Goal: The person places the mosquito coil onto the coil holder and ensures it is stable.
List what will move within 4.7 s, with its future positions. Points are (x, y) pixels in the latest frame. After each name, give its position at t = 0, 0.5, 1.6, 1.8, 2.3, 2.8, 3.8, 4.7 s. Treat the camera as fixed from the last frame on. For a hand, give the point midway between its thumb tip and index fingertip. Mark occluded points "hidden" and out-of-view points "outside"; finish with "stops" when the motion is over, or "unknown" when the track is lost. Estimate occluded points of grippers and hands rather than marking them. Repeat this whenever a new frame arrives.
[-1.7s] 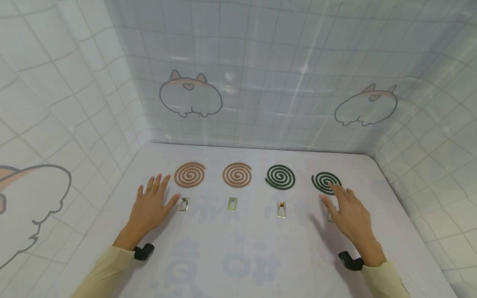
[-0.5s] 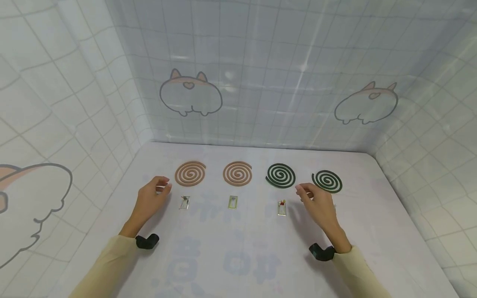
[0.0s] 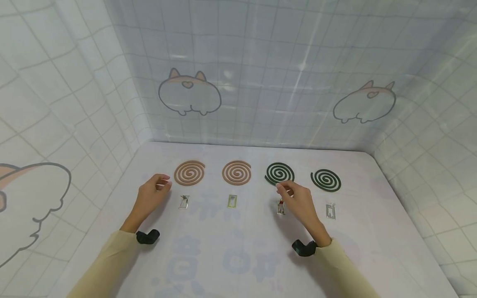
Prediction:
left hand: (161, 181) (163, 179) (163, 176) (164, 174) (165, 173) (168, 172) (170, 178) (170, 174)
right hand: (271, 187) (250, 185) (203, 183) (198, 181) (193, 177) (194, 173) (190, 175) (189, 172)

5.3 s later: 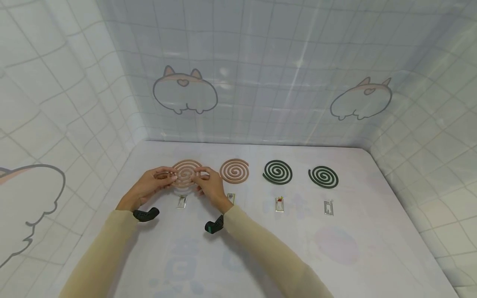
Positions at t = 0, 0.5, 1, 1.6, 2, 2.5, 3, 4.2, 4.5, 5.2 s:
brown mosquito coil: (186, 173) (186, 174) (185, 177) (184, 180) (184, 182) (183, 186) (183, 190) stops
left hand: (168, 175) (169, 177) (167, 179) (166, 184) (165, 185) (164, 189) (165, 191) (168, 195) stops
right hand: (184, 174) (184, 176) (182, 180) (181, 184) (180, 187) (178, 191) (178, 194) stops

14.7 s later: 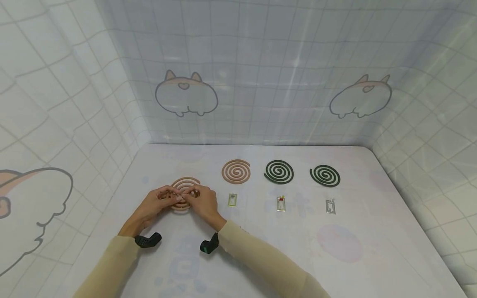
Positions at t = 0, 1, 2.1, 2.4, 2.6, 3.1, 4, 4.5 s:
left hand: (172, 198) (173, 198) (172, 198) (170, 197) (168, 198) (164, 197) (155, 189) (165, 178)
right hand: (175, 195) (175, 196) (177, 197) (178, 197) (180, 196) (184, 194) (191, 191) (200, 185)

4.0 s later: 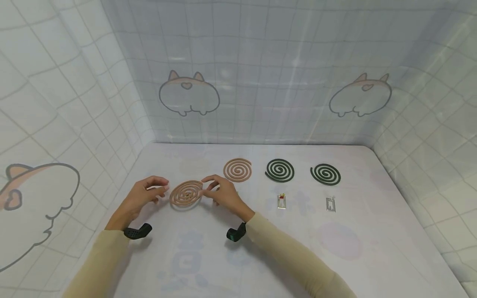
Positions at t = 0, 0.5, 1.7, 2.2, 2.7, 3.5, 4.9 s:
left hand: (159, 186) (168, 175) (204, 163) (213, 162) (217, 163) stops
right hand: (194, 188) (202, 183) (232, 170) (238, 168) (240, 168) (239, 168) (236, 164)

